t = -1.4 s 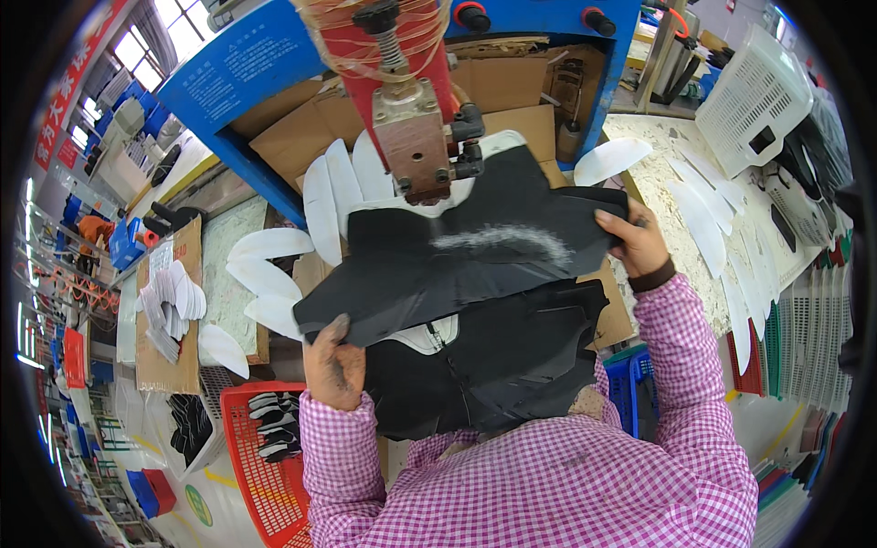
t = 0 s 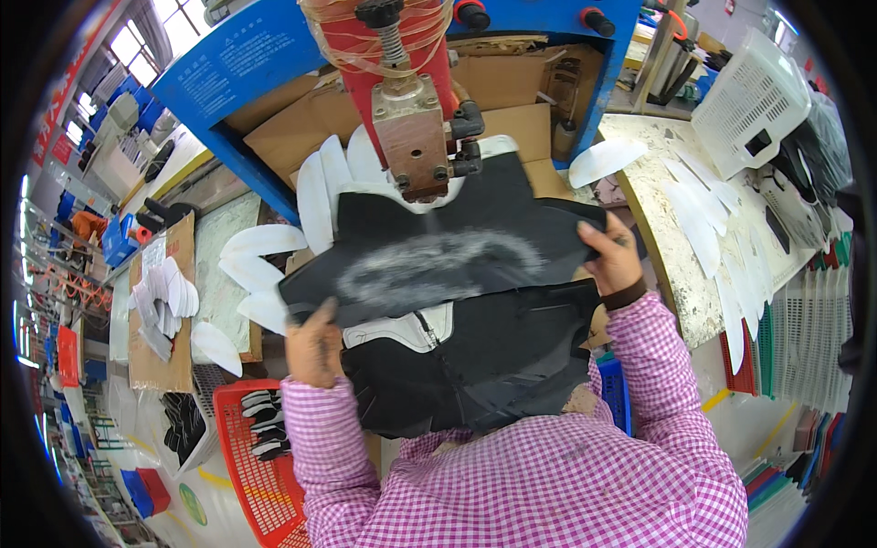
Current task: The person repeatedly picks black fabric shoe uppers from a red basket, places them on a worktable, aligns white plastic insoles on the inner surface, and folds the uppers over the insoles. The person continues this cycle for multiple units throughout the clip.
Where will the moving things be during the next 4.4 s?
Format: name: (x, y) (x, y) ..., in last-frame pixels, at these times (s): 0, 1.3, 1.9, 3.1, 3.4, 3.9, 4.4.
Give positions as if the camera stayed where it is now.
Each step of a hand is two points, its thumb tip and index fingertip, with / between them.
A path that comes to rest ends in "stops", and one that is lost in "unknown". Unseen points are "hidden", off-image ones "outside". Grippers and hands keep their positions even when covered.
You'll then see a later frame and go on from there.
black fabric shoe upper with white trim: (438, 249) (378, 236) (489, 217) (455, 328) stops
white crescent plastic insole: (607, 160) (607, 160) (607, 160) (624, 161) (649, 189) (464, 351) (476, 452)
left hand: (329, 305)/(307, 278) (252, 304)/(250, 285) (370, 263)/(350, 235) (237, 367)/(252, 349) (372, 338)/(380, 296) (386, 314)/(376, 270) (460, 404)/(483, 347)
right hand: (581, 220)/(575, 207) (529, 182)/(522, 168) (644, 199)/(635, 183) (603, 200)/(603, 201) (684, 262)/(684, 252) (580, 401)/(576, 394) (529, 371)/(530, 362)

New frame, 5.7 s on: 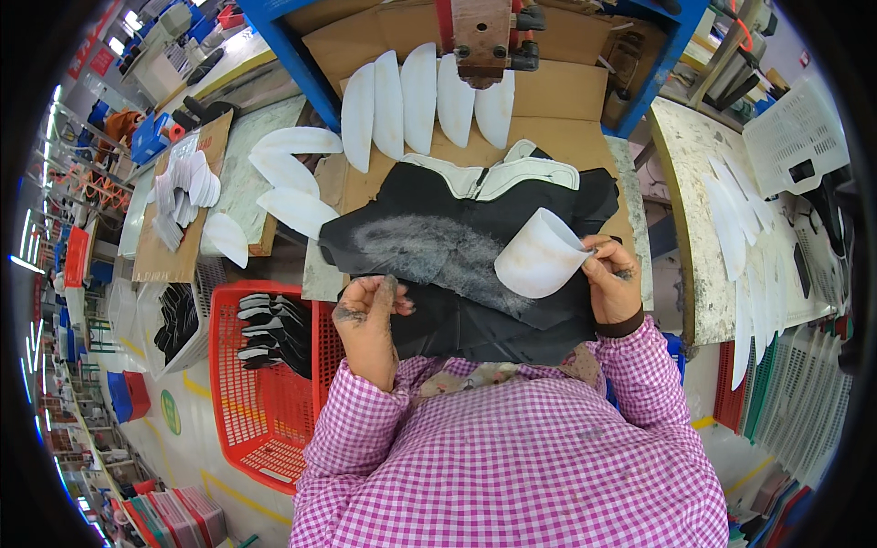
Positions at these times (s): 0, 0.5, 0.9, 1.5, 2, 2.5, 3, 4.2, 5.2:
black fabric shoe upper with white trim: (452, 240) (452, 238) (443, 225) (440, 217) (436, 216) (432, 211) (438, 209) (467, 214) (469, 235)
white crescent plastic insole: (537, 256) (532, 259) (487, 246) (439, 251) (446, 253) (433, 229) (442, 232) (482, 260) (496, 253)
left hand: (388, 280)/(391, 281) (396, 267)/(407, 269) (406, 250)/(417, 247) (416, 252)/(426, 258) (422, 273)/(434, 239) (452, 261)/(446, 234) (457, 262)/(455, 243) (453, 241)/(447, 229) (480, 283)/(472, 239)
right hand: (585, 261)/(591, 259) (581, 265)/(587, 261) (572, 273)/(563, 261) (508, 291)/(489, 275) (519, 296)/(509, 280) (459, 294)/(420, 266) (463, 295)/(420, 270) (538, 314)/(527, 300) (491, 307)/(486, 285)

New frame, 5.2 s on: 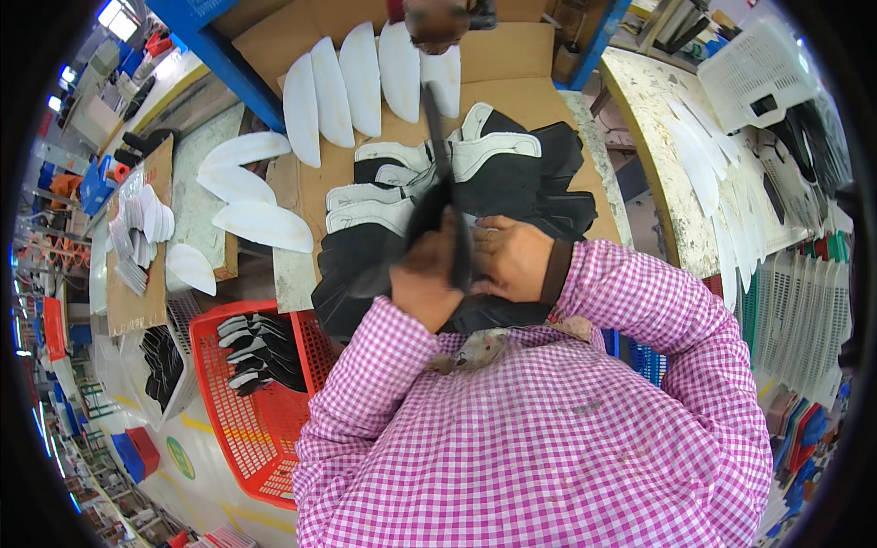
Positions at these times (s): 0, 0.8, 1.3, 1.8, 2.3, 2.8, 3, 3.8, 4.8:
black fabric shoe upper with white trim: (438, 212) (515, 197) (537, 199) (475, 234) (278, 473) (243, 446) (271, 415) (256, 387) (256, 387)
white crescent plastic insole: (470, 226) (532, 209) (529, 219) (450, 264) hidden hidden hidden hidden hidden
black fabric shoe upper with white trim: (363, 267) (363, 267) (363, 267) (363, 267) (363, 267) (363, 267) (363, 267) (425, 306) (397, 160)
left hand: (459, 259)/(443, 216) (502, 257)/(500, 242) (490, 283)/(486, 265) (473, 281)/(459, 251) (199, 471)/(212, 408) (244, 457)/(234, 452) (285, 409)/(269, 404) (273, 367)/(269, 349) (320, 212)/(320, 190)
right hand: (476, 282)/(465, 260) (545, 212)/(544, 184) (539, 224)/(544, 198) (488, 264)/(469, 231) (351, 319)/(286, 324) (379, 315)/(298, 313) (452, 242)/(390, 208) (466, 281)/(454, 251) (540, 148)/(532, 131)

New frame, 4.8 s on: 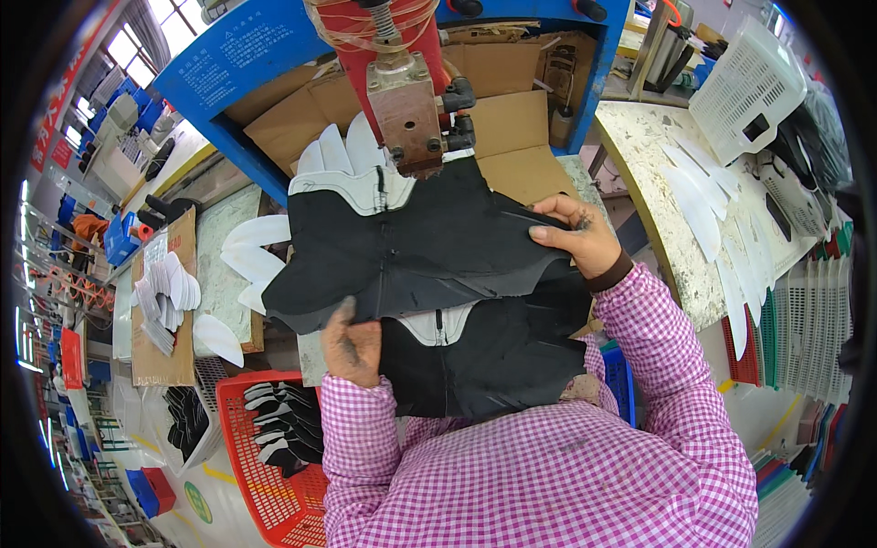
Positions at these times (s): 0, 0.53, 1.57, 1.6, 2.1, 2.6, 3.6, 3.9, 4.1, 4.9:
black fabric shoe upper with white trim: (404, 253) (364, 223) (481, 211) (462, 216) (425, 212) (369, 197) (445, 218) (450, 266) (450, 319) (456, 324)
left hand: (338, 301)/(337, 280) (268, 315)/(273, 284) (369, 242)/(369, 226) (349, 253)/(353, 236) (327, 261)/(321, 244) (275, 265)/(275, 245) (319, 261)/(317, 237) (324, 300)/(330, 275) (338, 338)/(341, 320) (279, 337)/(288, 321)
right hand: (536, 233)/(528, 215) (486, 169)/(479, 159) (605, 187)/(605, 171) (590, 195)/(591, 177) (564, 184)/(565, 167) (519, 144)/(519, 130) (599, 193)/(600, 173) (604, 245)/(593, 219) (553, 203)/(544, 196) (467, 185)/(471, 184)

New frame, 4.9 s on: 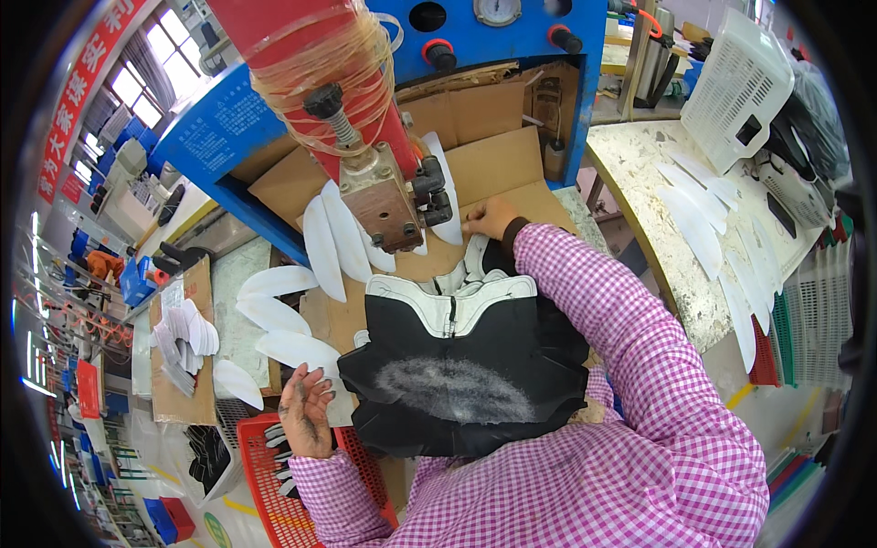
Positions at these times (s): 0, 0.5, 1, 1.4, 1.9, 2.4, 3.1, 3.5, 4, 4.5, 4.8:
black fabric shoe upper with white trim: (455, 370) (455, 370) (455, 370) (455, 370) (455, 370) (455, 370) (443, 360) (442, 352) (428, 335) (428, 331) (420, 335)
white crescent plastic insole: (445, 195) (448, 185) (511, 167) (481, 323) (487, 455) (455, 395) (500, 341) (485, 367) (425, 395) (422, 395) (429, 388)
left hand: (295, 384)/(303, 369) (300, 386)/(308, 372) (377, 342)/(386, 321) (429, 304)/(429, 282) (465, 416)/(491, 377) (373, 378)/(402, 350) (453, 419)/(446, 403) (457, 407)/(427, 389) (461, 401)/(432, 385) (467, 402)/(438, 385) (437, 402)/(420, 362)
right hand: (468, 226)/(472, 224) (468, 227)/(471, 225) (556, 213)/(554, 209) (572, 367)/(565, 355) (534, 397)/(533, 384) (534, 379)/(532, 367) (549, 335)/(551, 328) (544, 360)/(544, 352) (494, 403)/(487, 393) (491, 406)/(481, 393) (502, 394)/(503, 383)

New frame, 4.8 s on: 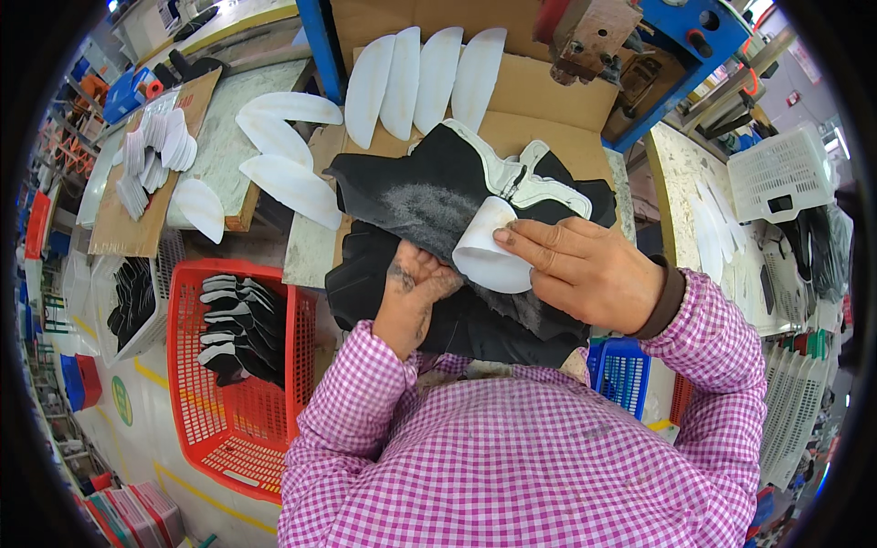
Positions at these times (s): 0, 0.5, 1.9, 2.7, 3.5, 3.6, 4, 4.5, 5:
black fabric shoe upper with white trim: (459, 203) (470, 199) (474, 214) (462, 233) (461, 199) (492, 199) (580, 204) (568, 213) (523, 242)
white crescent plastic insole: (488, 248) (476, 242) (457, 258) (464, 263) (453, 238) (483, 231) (598, 238) (572, 247) (537, 273)
left hand: (457, 281)/(450, 231) (482, 257)/(474, 225) (429, 254)/(426, 236) (448, 285)/(447, 236) (380, 254)/(383, 232) (409, 241)/(413, 223) (552, 282)/(549, 266) (528, 259)/(525, 242) (543, 295)/(540, 269)
right hand: (553, 287)/(561, 275) (528, 288)/(524, 275) (566, 267)/(574, 201) (481, 305)/(465, 280) (600, 325)/(604, 299) (570, 355)/(570, 336) (615, 253)/(611, 229) (581, 262)/(589, 241) (549, 279)/(568, 242)

